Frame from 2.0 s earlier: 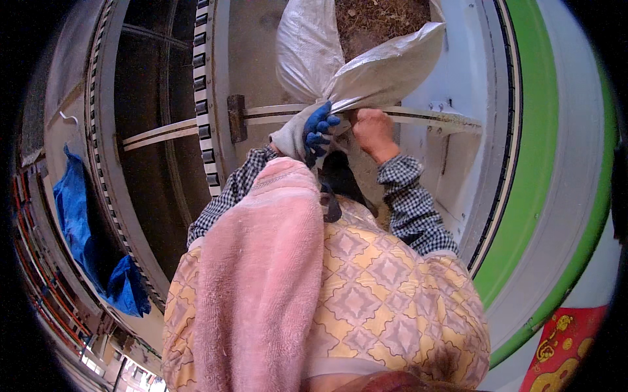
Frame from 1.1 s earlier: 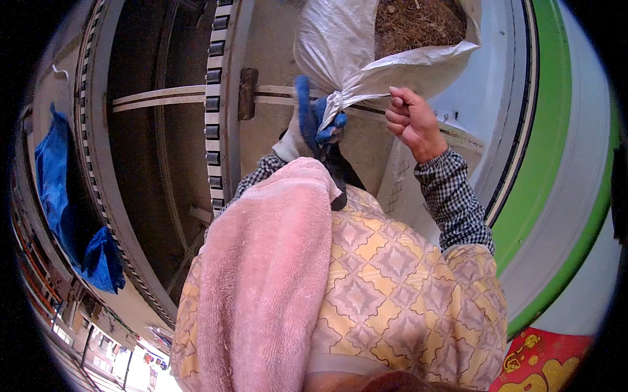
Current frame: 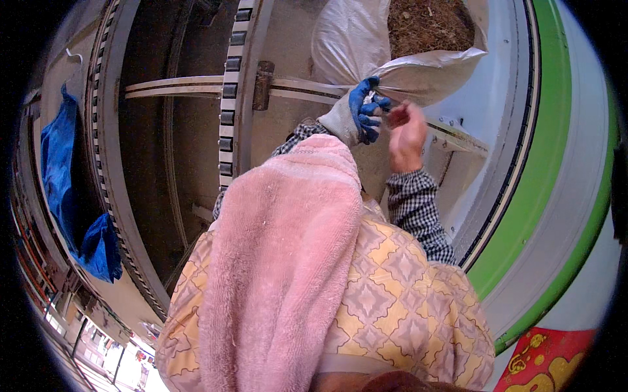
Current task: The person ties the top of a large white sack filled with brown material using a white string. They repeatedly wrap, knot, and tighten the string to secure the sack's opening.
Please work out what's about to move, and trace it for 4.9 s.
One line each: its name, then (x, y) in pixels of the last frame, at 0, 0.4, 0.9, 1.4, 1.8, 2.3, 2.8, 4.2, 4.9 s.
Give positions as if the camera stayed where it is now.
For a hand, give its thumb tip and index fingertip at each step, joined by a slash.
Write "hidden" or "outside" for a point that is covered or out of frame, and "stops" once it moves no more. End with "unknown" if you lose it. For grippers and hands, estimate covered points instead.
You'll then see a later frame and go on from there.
large white sack of brown material: (397, 47) (401, 54) (404, 61) (402, 58) (407, 55) (407, 46) (399, 52) (404, 62) (418, 19)
white string: (385, 106) (377, 92) (381, 109) (383, 92) (395, 98) (346, 70) hidden (373, 103) hidden
left hand: (374, 79)/(387, 97) (374, 82)/(389, 102) (368, 81)/(378, 95) (358, 85)/(368, 93) (358, 96)/(367, 100) (380, 109)/(368, 104) (361, 81)/(382, 98) (366, 78)/(379, 91) (370, 84)/(381, 106)
right hand: (406, 105)/(401, 98) (340, 129)/(338, 125) (390, 120)/(390, 128) (421, 69)/(419, 84) (432, 64)/(435, 86) (315, 42)/(337, 54) (297, 91)/(299, 86) (379, 114)/(375, 111) (416, 109)/(404, 106)

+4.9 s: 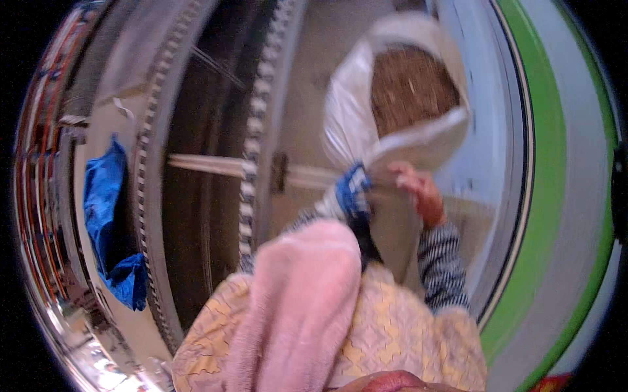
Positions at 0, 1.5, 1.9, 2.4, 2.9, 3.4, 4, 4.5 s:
large white sack of brown material: (397, 98) (399, 102) (399, 102) (398, 98) (401, 127) (400, 130) (399, 133) (404, 121)
white string: hidden (378, 174) (376, 172) (401, 142) (394, 146) (367, 194) (369, 177) (407, 169)
left hand: (364, 168)/(373, 187) (361, 186)/(372, 170) (350, 185)/(361, 174) (355, 183)/(364, 165) (359, 180)/(366, 163) (350, 171)/(366, 161) (359, 182)/(366, 168) (370, 167)/(384, 155)
right hand: (406, 184)/(398, 183) (402, 164)/(401, 164) (403, 174)/(397, 170) (404, 147)/(403, 166) (402, 157)/(400, 177) (370, 196)/(373, 192) (382, 185)/(389, 190) (401, 148)/(407, 159)

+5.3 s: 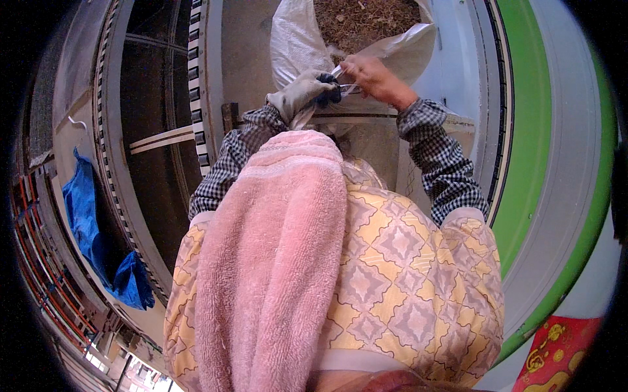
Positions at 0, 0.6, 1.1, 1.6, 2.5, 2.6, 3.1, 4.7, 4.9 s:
large white sack of brown material: (353, 34) (351, 32) (354, 30) (353, 30) (355, 12) (355, 9) (347, 20) (343, 43) (343, 43)
white string: (343, 82) (340, 92) (338, 73) (342, 77) (340, 79) (340, 78) (343, 67) (326, 102) (325, 100)
left hand: (333, 88)/(339, 92) (317, 54)/(336, 71) (339, 87)/(344, 82) (342, 91)/(346, 86) (340, 86)/(343, 84) (340, 86)/(342, 84) (340, 78)/(341, 74) (262, 111)/(263, 109) (261, 112)/(264, 115)
right hand: (340, 67)/(344, 73) (345, 69)/(345, 66) (352, 69)/(349, 65) (348, 67)/(346, 63) (348, 70)/(347, 68) (348, 70)/(347, 68) (343, 74)/(348, 80) (365, 102)/(370, 100) (364, 110)/(367, 104)

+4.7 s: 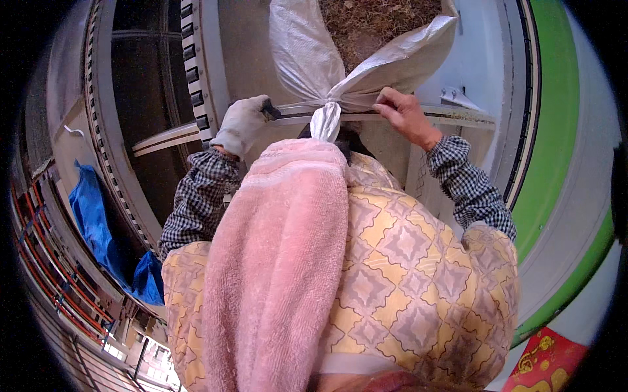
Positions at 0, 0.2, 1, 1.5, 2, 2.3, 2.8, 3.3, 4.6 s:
white string: (336, 102) (335, 100) (329, 97) (338, 99) (324, 109) (320, 106) (333, 103) (335, 83) (339, 98)
left hand: (268, 111)/(269, 109) (268, 112)/(271, 115) (286, 86)/(299, 86) (289, 80)/(298, 79) (280, 78)/(290, 74) (277, 74)/(295, 74) (294, 69)/(301, 72) (329, 91)/(325, 89) (326, 78)/(329, 77)
right hand: (377, 104)/(382, 101) (375, 112)/(379, 106) (371, 117)/(366, 118) (399, 99)/(375, 100) (379, 80)/(371, 106) (374, 81)/(371, 110) (370, 84)/(370, 112) (366, 80)/(345, 76) (351, 95)/(345, 93)

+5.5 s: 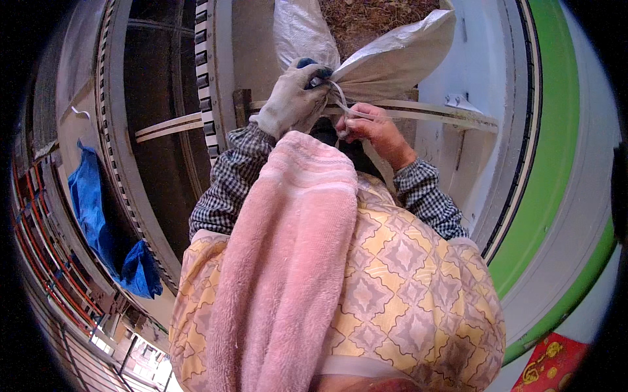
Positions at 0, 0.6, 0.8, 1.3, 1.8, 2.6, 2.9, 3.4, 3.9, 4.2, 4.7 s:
white string: (339, 100) (360, 66) (358, 68) (355, 88) (351, 98) (338, 97) (358, 93) (367, 85) (375, 78) (349, 80) (334, 84)
left hand: (322, 89)/(326, 69) (324, 82)/(328, 77) (327, 85)/(328, 78) (332, 97)/(335, 79) (324, 93)/(322, 78) (327, 101)/(325, 83) (339, 100)/(332, 67) (386, 89)/(389, 72) (366, 66)/(368, 62) (333, 40)/(337, 37) (286, 46)/(296, 45)
right hand: (351, 119)/(348, 122) (332, 90)/(336, 94) (339, 84)/(346, 88) (341, 94)/(340, 93) (333, 93)/(341, 90) (349, 98)/(347, 93) (356, 105)/(349, 89) (365, 105)/(358, 86) (351, 102)/(346, 93) (367, 102)/(373, 103) (379, 108)/(380, 111)

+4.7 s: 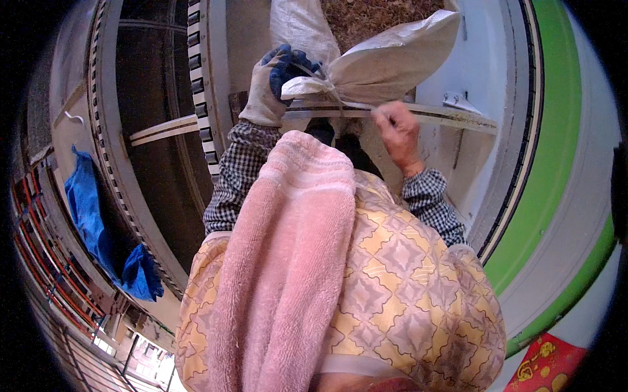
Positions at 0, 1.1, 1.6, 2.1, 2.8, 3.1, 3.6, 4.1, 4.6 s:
white string: (332, 90) (342, 101) (329, 99) (330, 107) (344, 94) (368, 110) (415, 86) hidden hidden
left hand: (282, 51)/(292, 50) (287, 62)/(299, 63) (288, 54)/(304, 59) (307, 70)/(313, 67) (332, 89)/(345, 87) (340, 105)/(346, 103) (306, 69)/(312, 67) (472, 103)/(505, 57) (423, 68)/(435, 75)
right hand: (377, 115)/(378, 117) (386, 90)/(365, 81) (370, 71)/(368, 100) (362, 83)/(361, 108) (349, 103)/(352, 93) (384, 122)/(391, 120) (486, 130)/(490, 137) (462, 115)/(464, 112) (362, 194)/(375, 189)

